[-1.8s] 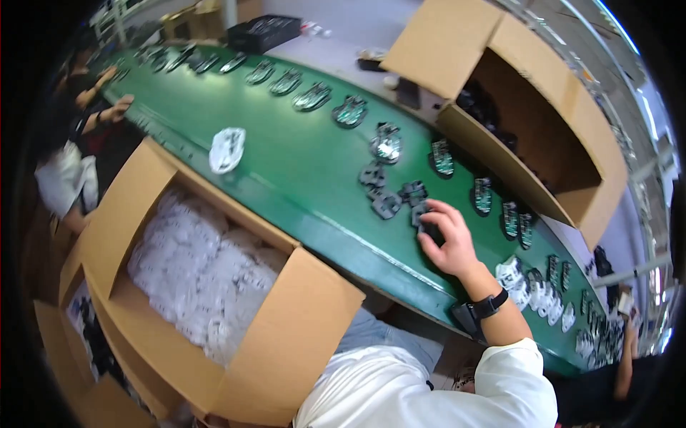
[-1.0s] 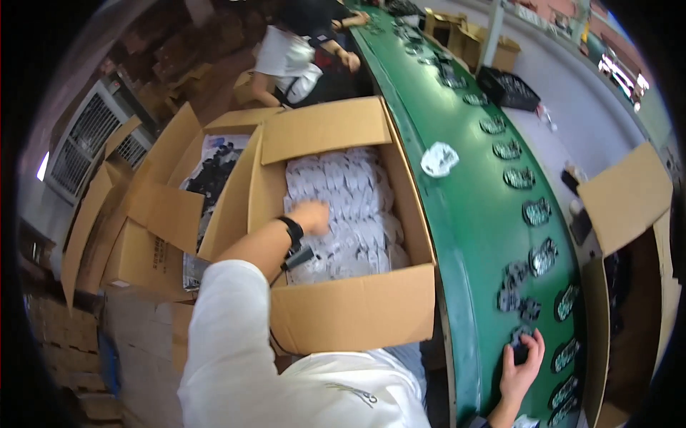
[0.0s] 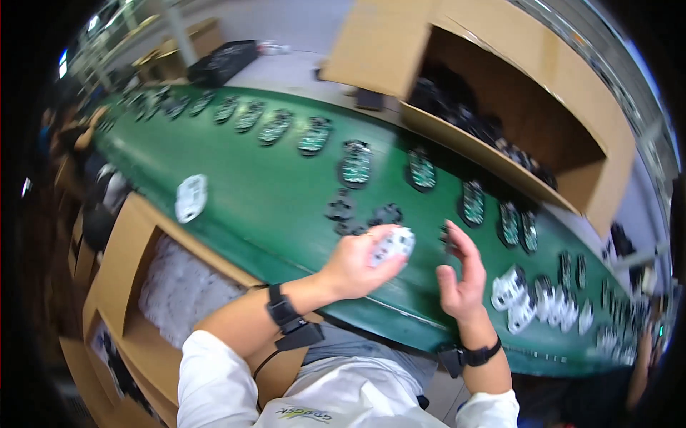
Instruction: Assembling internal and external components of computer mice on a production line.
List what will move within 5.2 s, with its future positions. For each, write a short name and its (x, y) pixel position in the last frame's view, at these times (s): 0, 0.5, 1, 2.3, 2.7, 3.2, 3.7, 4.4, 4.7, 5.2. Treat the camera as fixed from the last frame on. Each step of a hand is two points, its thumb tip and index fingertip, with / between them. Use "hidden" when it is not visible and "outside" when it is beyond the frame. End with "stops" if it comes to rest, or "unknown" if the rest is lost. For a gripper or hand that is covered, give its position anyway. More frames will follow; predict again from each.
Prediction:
black mouse button plate: (448, 242) (416, 261) (421, 286) (342, 268) (454, 255) (468, 258) stops
white mouse shell: (392, 247) (397, 265) (407, 283) (337, 280) (438, 279) (461, 278) stops
white mouse shell: (191, 198) (191, 198) (191, 198) (191, 198) (191, 198) (191, 198) (184, 185) (348, 234) (348, 241) (352, 265)
black mouse button plate: (386, 216) (386, 216) (386, 216) (386, 216) (386, 216) (388, 243) (385, 254) (389, 263) (402, 243) (378, 264)
black mouse button plate: (349, 228) (349, 228) (349, 228) (349, 228) (362, 237) (335, 220) stops
black mouse button plate: (341, 205) (341, 205) (341, 205) (341, 205) (341, 205) (326, 191) stops
left hand: (401, 258)/(398, 230) (413, 281)/(403, 247) (412, 304)/(407, 242) (349, 247)/(345, 260) (362, 270)/(370, 244) (339, 231)/(335, 197) (199, 193)/(184, 182) (355, 253)/(346, 241) (352, 256)/(352, 227) (361, 276)/(358, 248)
right hand: (439, 265)/(451, 231) (405, 291)/(417, 253) (395, 307)/(406, 261) (366, 282)/(363, 272) (456, 242)/(467, 223) (376, 272)/(387, 235) (400, 258)/(404, 254) (387, 279)/(381, 242) (391, 256)/(403, 226) (357, 278)/(374, 234)

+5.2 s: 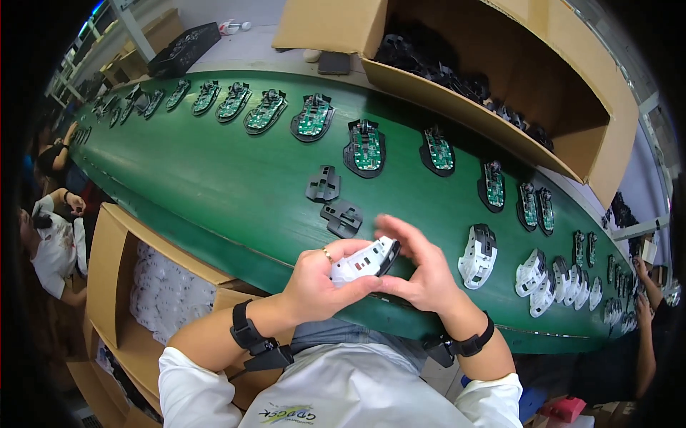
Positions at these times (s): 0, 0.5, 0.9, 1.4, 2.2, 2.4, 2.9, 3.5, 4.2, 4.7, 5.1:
white mouse shell: (362, 262) (348, 257) (340, 255) (458, 256) stops
black mouse button plate: (390, 257) (372, 263) (364, 260) (470, 233) stops
black mouse button plate: (342, 218) (342, 218) (342, 218) (328, 229) (371, 256) (383, 263) stops
left hand: (376, 278)/(368, 243) (353, 265)/(357, 243) (355, 258)/(344, 243) (319, 227)/(322, 195) (147, 244)/(149, 250) (153, 231)/(158, 241) (152, 223)/(159, 230) (149, 233)/(166, 233) (131, 261)/(164, 253) (151, 330)/(146, 291) (365, 391)/(395, 380)
right hand: (372, 280)/(384, 225) (372, 275)/(379, 237) (380, 269)/(378, 254) (355, 271)/(348, 225) (385, 312)/(384, 297) (446, 426)/(434, 408) (358, 423)/(339, 415) (364, 423)/(350, 408) (409, 406)/(396, 401) (412, 408)/(403, 401) (393, 417)/(404, 391)

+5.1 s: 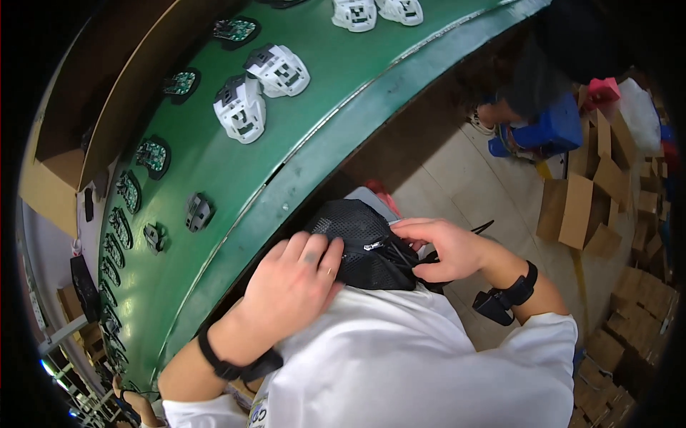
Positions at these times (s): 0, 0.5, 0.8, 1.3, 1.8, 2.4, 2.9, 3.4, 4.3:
black mouse button plate: (198, 212) (198, 212) (198, 212) (198, 212) (198, 212) (198, 212) (182, 219) (175, 232) (166, 254)
black mouse button plate: (154, 236) (154, 236) (154, 236) (154, 236) (154, 236) (154, 236) (154, 236) (148, 248) (148, 256)
left hand: (335, 288)/(339, 250) (358, 253)/(362, 241) (358, 258)/(362, 248) (359, 246)/(359, 241) (378, 265)/(377, 252) (214, 371)/(204, 353) (222, 389)/(226, 389) (215, 349)/(215, 358) (211, 364)/(216, 378)
right hand: (416, 269)/(391, 235) (395, 248)/(386, 224) (390, 246)/(384, 239) (418, 256)/(428, 252) (454, 300)/(457, 299) (301, 242)/(283, 230) (204, 219)/(171, 210) (190, 252)/(150, 245) (196, 255)/(156, 243)

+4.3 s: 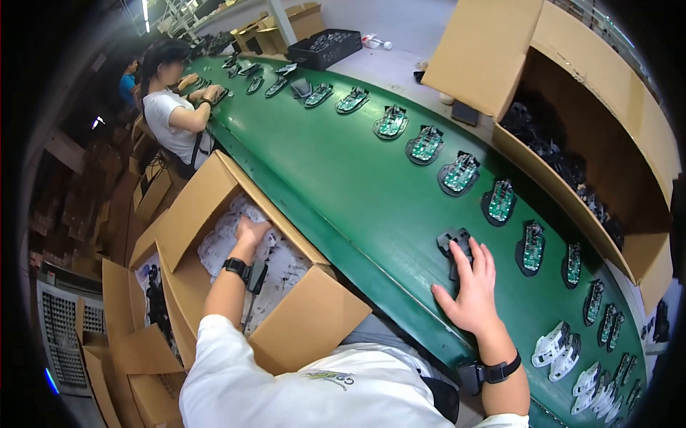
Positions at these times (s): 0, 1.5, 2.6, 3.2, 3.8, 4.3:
black mouse button plate: (456, 273) (486, 304) (497, 313) stops
black mouse button plate: (452, 243) (482, 275) (486, 266) stops
bunch of white mouse shells: (249, 217) (331, 154) stops
bunch of white mouse shells: hidden hidden (264, 250) (249, 242) (292, 214) (362, 200)
left hand: (273, 219)/(252, 216) (250, 242)/(242, 238) (277, 265)/(258, 254) (263, 261)/(239, 248) (305, 248)/(288, 220) (361, 233)/(350, 206)
right hand: (440, 290)/(457, 245) (472, 307)/(481, 271) (489, 331)/(500, 288) (484, 326)/(494, 285) (483, 323)/(495, 280) (482, 320)/(493, 277)

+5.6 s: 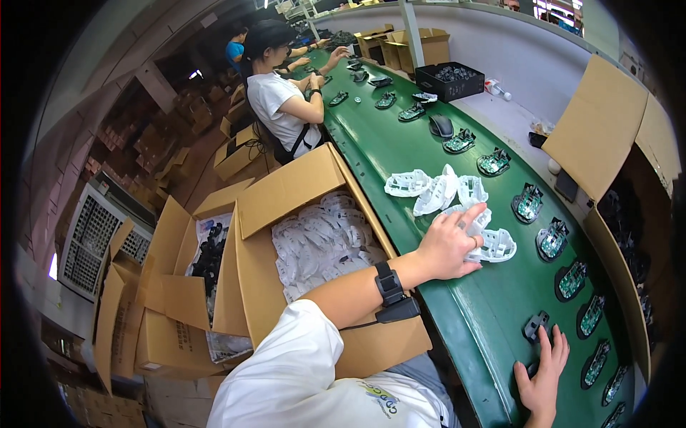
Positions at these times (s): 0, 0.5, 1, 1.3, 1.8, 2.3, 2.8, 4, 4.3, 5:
black mouse button plate: (532, 369) (532, 369) (547, 361) (546, 367) (543, 361) (548, 351) (566, 338) (528, 330) (527, 327) (522, 317)
bunch of white mouse shells: (469, 223) (459, 210) stops
white mouse shell: hidden hidden (522, 313) (512, 326) (509, 336) (506, 339) (511, 321) (508, 326) (508, 324) (503, 300)
white mouse shell: (492, 245) (500, 226) stops
left hand: (474, 265)/(475, 246) (475, 245)/(476, 218) (520, 329)/(516, 297) (510, 347)/(511, 314) (506, 354)/(507, 324) (501, 356)/(507, 326) (501, 336)/(519, 313) (497, 341)/(512, 316) (495, 340)/(510, 316) (498, 323)/(516, 287)
right hand: (522, 372)/(543, 332) (521, 364)/(543, 324) (531, 376)/(554, 343) (532, 373)/(550, 346) (531, 374)/(554, 340) (536, 368)/(556, 337) (550, 347)/(570, 321) (515, 348)/(533, 319) (514, 345)/(533, 316) (503, 333)/(528, 306)

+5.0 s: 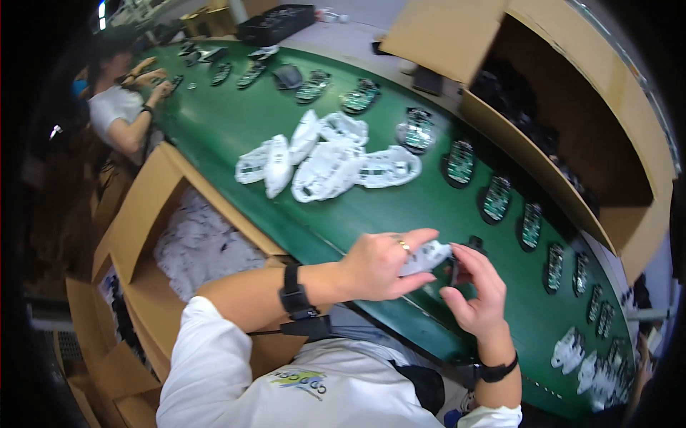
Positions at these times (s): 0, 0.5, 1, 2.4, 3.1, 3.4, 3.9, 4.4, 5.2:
black mouse button plate: (454, 267) (450, 266) (435, 277) (398, 298) (391, 300) (518, 249) (518, 257) stops
black mouse button plate: (474, 248) (474, 248) (474, 248) (474, 248) (474, 248) (474, 248) (449, 252) (421, 256) (393, 232)
bunch of white mouse shells: (327, 171) (327, 171) (327, 171) (327, 171) (327, 171) (327, 152) (297, 149) stops
white mouse shell: (424, 258) (424, 264) (416, 279) (389, 285) (389, 273) (507, 271) (514, 277) stops
white mouse shell: (388, 167) (388, 167) (388, 167) (388, 167) (388, 167) (388, 167) (394, 172) (356, 177) (375, 228)
left hand: (428, 278)/(434, 234) (428, 283)/(437, 241) (428, 295)/(432, 258) (393, 293)/(399, 275) (378, 293)/(387, 268) (363, 194)/(382, 162) (392, 217)/(406, 172) (364, 218)/(374, 187) (376, 229)/(389, 221)
right hand: (439, 288)/(457, 250) (434, 288)/(456, 246) (414, 298)/(431, 250) (393, 305)/(405, 288) (399, 300)/(409, 288) (531, 237)/(526, 238) (454, 268)/(453, 249) (414, 275)/(413, 243) (386, 263)/(407, 215)

